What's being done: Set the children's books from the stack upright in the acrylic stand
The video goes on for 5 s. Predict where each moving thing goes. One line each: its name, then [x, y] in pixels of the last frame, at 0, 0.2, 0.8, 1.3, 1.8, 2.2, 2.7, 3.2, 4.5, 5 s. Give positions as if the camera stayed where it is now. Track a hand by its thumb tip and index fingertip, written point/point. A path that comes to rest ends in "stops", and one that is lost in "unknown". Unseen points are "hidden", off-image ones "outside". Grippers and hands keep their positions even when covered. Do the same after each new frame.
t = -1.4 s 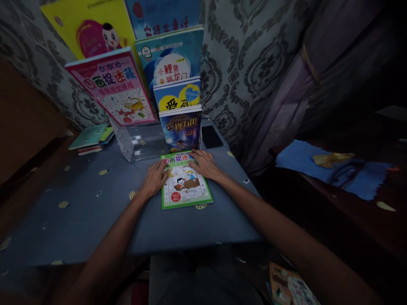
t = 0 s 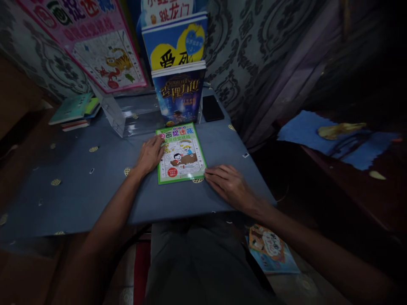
left hand: [163, 147]/[166, 141] [163, 147]/[165, 143] [195, 185]/[203, 175] [169, 195]/[181, 182] [156, 191]/[168, 186] [157, 187]/[167, 186] [160, 138]/[161, 135] [158, 138]/[160, 133] [161, 133]/[160, 131] [156, 126]/[164, 130]
right hand: [207, 179]/[201, 179] [208, 178]/[204, 181] [209, 178]/[206, 181] [208, 178]/[206, 182] [194, 169]/[194, 169] [184, 139]/[182, 132] [185, 137]/[184, 128] [185, 137]/[184, 129] [188, 134]/[191, 123] [191, 131]/[191, 135]

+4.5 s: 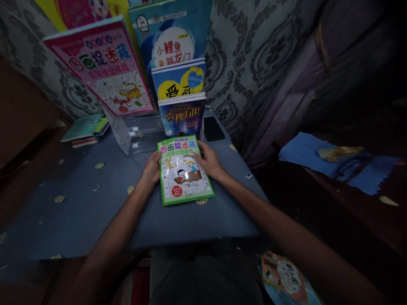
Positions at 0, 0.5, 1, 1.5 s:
left hand: [165, 152]/[163, 150] [160, 146]/[168, 149] [157, 144]/[169, 146] [157, 144]/[170, 145]
right hand: [191, 154]/[193, 142] [193, 152]/[193, 155] stops

